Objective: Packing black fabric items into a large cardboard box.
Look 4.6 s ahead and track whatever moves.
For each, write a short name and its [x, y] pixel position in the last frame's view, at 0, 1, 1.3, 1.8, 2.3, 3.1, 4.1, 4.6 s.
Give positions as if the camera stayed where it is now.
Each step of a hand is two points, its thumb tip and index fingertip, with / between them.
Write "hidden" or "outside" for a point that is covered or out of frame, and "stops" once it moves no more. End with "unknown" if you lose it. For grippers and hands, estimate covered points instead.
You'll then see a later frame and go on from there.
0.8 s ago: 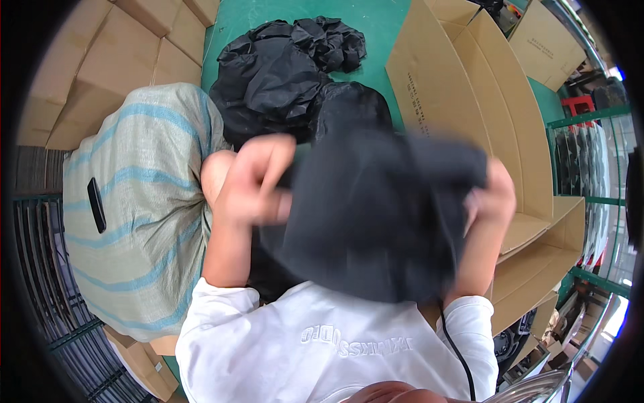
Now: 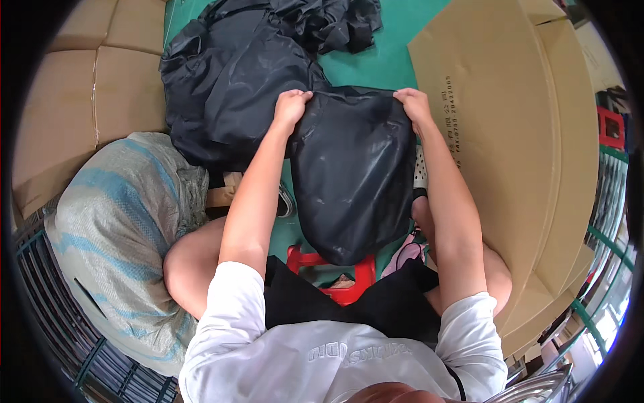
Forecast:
left hand: [311, 91]/[311, 100] [297, 140]/[302, 148] [305, 162]/[305, 173] [299, 113]/[302, 123] [301, 119]/[307, 125] [358, 114]/[332, 99] [340, 105]/[322, 91] [332, 187]/[308, 183]
right hand: [396, 93]/[395, 94] [409, 159]/[403, 169] [409, 168]/[406, 178] [398, 120]/[417, 111] [361, 119]/[374, 95] [380, 127]/[406, 127] [367, 113]/[397, 99] [380, 166]/[410, 165]

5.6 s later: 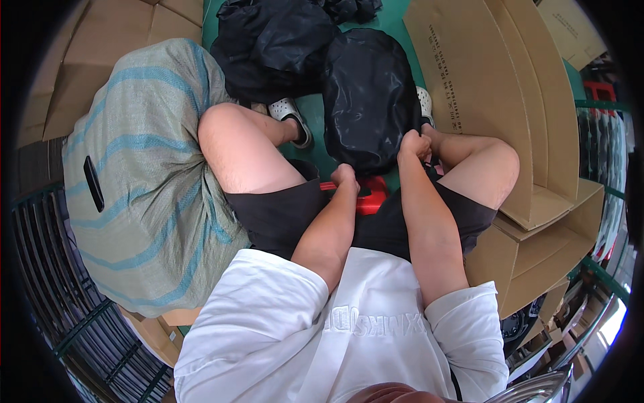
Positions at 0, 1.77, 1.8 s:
left hand: [342, 165]/[343, 165] [315, 147]/[322, 148] [316, 146]/[323, 146]
right hand: [413, 134]/[416, 137] [396, 161]/[393, 162] [397, 160]/[394, 161]

